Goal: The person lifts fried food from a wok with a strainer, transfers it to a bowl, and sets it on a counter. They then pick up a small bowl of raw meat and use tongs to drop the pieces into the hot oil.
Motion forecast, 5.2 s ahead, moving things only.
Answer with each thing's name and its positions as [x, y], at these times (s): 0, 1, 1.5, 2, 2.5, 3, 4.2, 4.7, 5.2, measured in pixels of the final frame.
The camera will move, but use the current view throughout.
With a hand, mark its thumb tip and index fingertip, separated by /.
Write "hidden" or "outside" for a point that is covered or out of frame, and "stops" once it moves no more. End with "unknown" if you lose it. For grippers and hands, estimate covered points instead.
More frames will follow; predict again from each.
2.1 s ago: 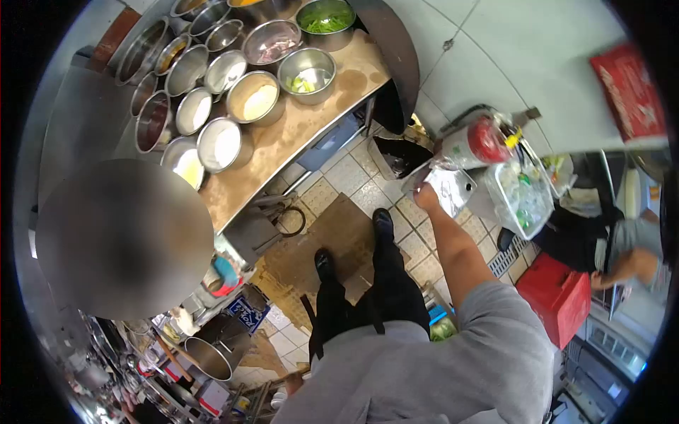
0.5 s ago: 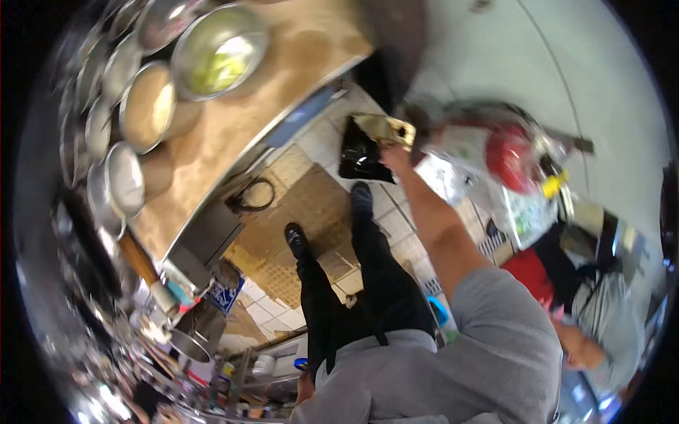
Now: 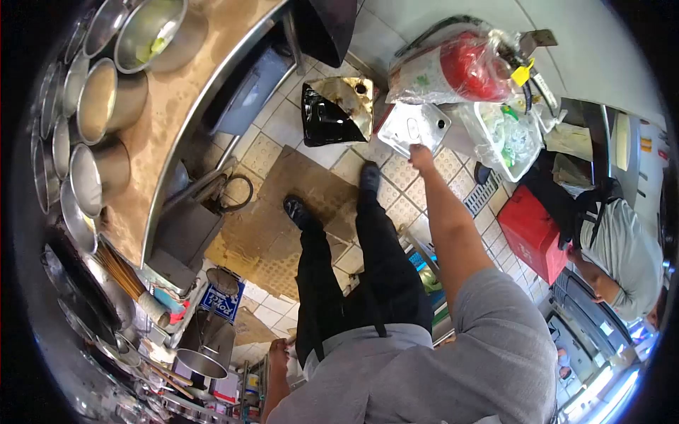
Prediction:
shiny square oil tin: [414, 129] [408, 160] [347, 202] [288, 177] [279, 177] [276, 179] [276, 179] hidden hidden
left hand: [283, 339]/[286, 338] [301, 336]/[305, 337] [300, 325]/[304, 323] [292, 337]/[297, 335] [285, 326]/[290, 326] [235, 281]/[237, 282] [279, 396]/[282, 393] [246, 415]/[249, 411] [248, 421]/[247, 420]
right hand: [407, 147]/[409, 145] [411, 151]/[408, 158] [346, 191]/[346, 198] [282, 171]/[283, 175] [303, 182]/[306, 176] [407, 223]/[408, 222] [250, 379]/[251, 373] [211, 404]/[213, 403] [161, 384]/[159, 380]

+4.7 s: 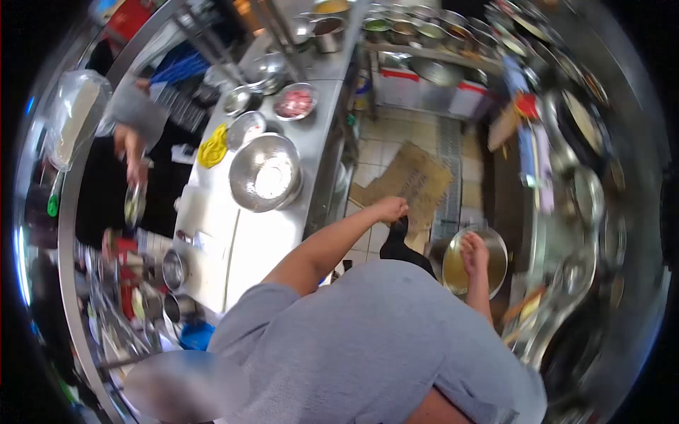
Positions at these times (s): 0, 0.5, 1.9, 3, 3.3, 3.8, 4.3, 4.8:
wire mesh strainer: [585, 198] hidden [612, 133] [605, 118] [604, 111] [629, 156] [620, 250] [606, 131]
left hand: [407, 205]/[403, 210] [389, 144]/[390, 148] [402, 115]/[401, 119] [446, 102]/[443, 105] [446, 101]/[444, 105] [442, 104]/[441, 109] [439, 104]/[438, 107] [430, 94]/[430, 98]
right hand: [475, 233]/[471, 231] [539, 184]/[540, 187] [606, 152]/[604, 150] [591, 121]/[594, 126] [589, 118]/[592, 123] [602, 162]/[606, 166] [609, 242]/[609, 243] [592, 136]/[593, 137]

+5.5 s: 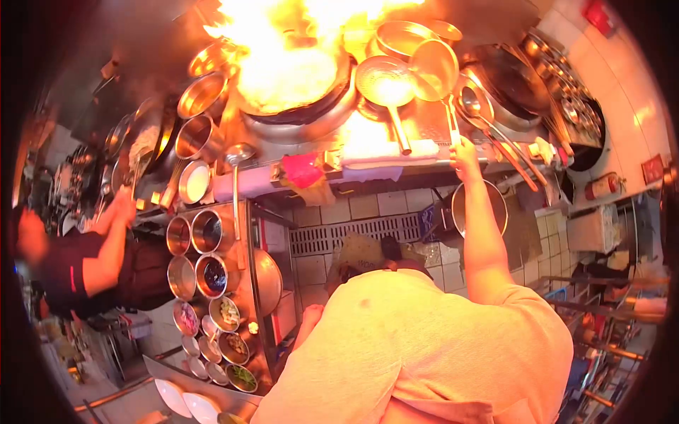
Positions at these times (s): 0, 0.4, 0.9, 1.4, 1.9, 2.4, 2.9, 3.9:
wire mesh strainer: [433, 70] [392, 78] [332, 35] [287, 79] [292, 56] [279, 66] [266, 61] [289, 58]
left hand: [322, 304]/[322, 305] [321, 289]/[320, 292] [322, 303]/[325, 304] [320, 314]/[324, 314] [317, 311]/[320, 310] [321, 317]/[325, 315] [310, 317]/[314, 314] [307, 321]/[311, 319]
right hand: [455, 140]/[451, 134] [428, 129]/[428, 124] [365, 74]/[363, 79] [339, 100]/[335, 102] [347, 85]/[343, 88] [333, 103]/[330, 100] [330, 97]/[332, 97] [365, 95]/[364, 94]

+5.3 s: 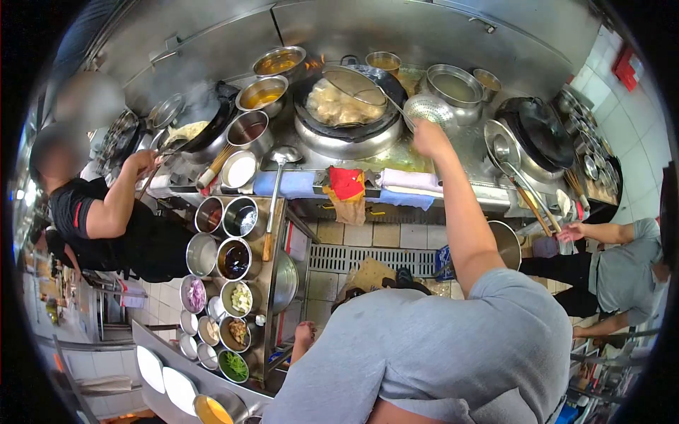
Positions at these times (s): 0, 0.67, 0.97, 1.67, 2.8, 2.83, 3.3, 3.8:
wire mesh strainer: [354, 86] [354, 63] [380, 75] [335, 76] [346, 98] [346, 98] [352, 99] [352, 105]
left hand: [310, 322]/[314, 321] [314, 313]/[318, 314] [319, 332]/[322, 331] [326, 329]/[330, 328] [311, 322]/[313, 321] [310, 322]/[312, 321] [319, 328]/[322, 326] [333, 331]/[335, 332]
right hand: [415, 130]/[411, 126] [391, 112]/[390, 112] [414, 120]/[411, 119] [388, 99]/[389, 99] [385, 155]/[384, 144] [385, 154]/[384, 143] [383, 159]/[385, 149] [464, 224]/[464, 223]

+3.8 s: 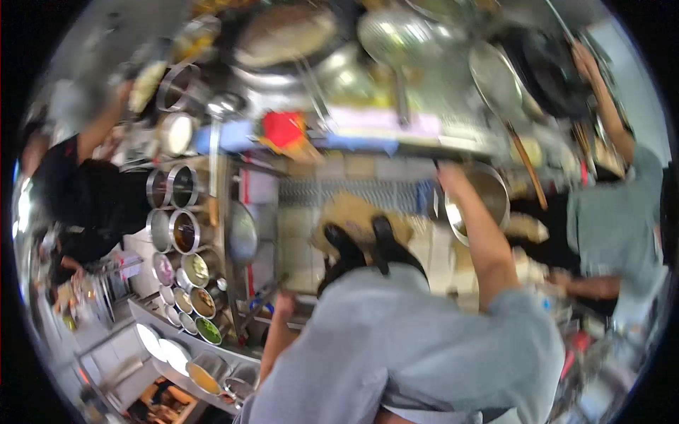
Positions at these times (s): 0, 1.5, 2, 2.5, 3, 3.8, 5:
long metal tongs: hidden [243, 305] [239, 302] [277, 350] [182, 159] outside [205, 56]
small steel bowl of raw meat: hidden hidden [353, 413] [310, 386] [185, 218] [177, 120] [180, 92]
left hand: [290, 289]/[294, 289] [248, 285]/[254, 277] [329, 382]/[329, 374] [327, 386]/[324, 386] [200, 229]/[202, 225] [181, 137]/[183, 134] [184, 103]/[186, 105]
right hand: [437, 172]/[438, 170] [317, 312]/[305, 301] [292, 278]/[276, 273] [253, 307]/[234, 334] [209, 93]/[178, 100] outside [251, 14]/[234, 5]

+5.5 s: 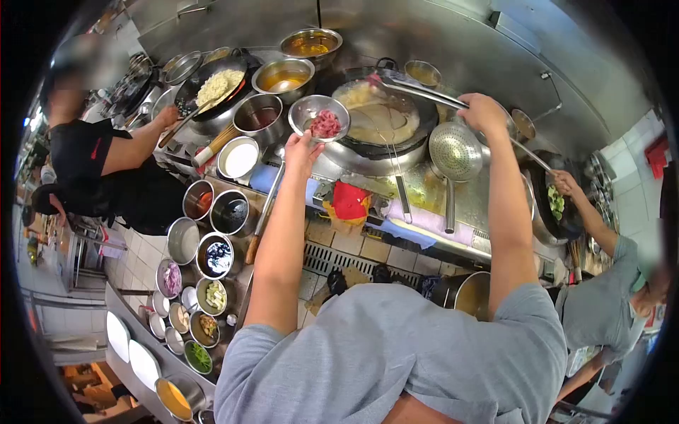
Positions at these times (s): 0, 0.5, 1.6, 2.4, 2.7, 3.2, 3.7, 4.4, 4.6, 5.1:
long metal tongs: [430, 93] [421, 76] [463, 129] [412, 102] [419, 83] [387, 71] [388, 80] [363, 78] [387, 80] [400, 69]
small steel bowl of raw meat: [319, 119] [283, 134] [275, 155] [338, 108] [324, 102] [306, 98] [312, 94] [306, 93] [328, 82] [315, 85]
left hand: [308, 129]/[307, 131] [269, 143]/[267, 154] [255, 169]/[254, 172] [328, 115]/[325, 122] [318, 105]/[317, 109] [300, 104]/[299, 112] [303, 98]/[304, 100] [295, 97]/[292, 103] [316, 84]/[314, 90] [305, 90]/[303, 97]
right hand: [459, 109]/[461, 98] [457, 79]/[456, 76] [502, 138]/[499, 124] [460, 99]/[450, 87] [458, 97]/[455, 85] [429, 81]/[426, 65] [429, 90]/[426, 78] [411, 63]/[402, 56] [431, 73]/[428, 72] [436, 84]/[434, 74]

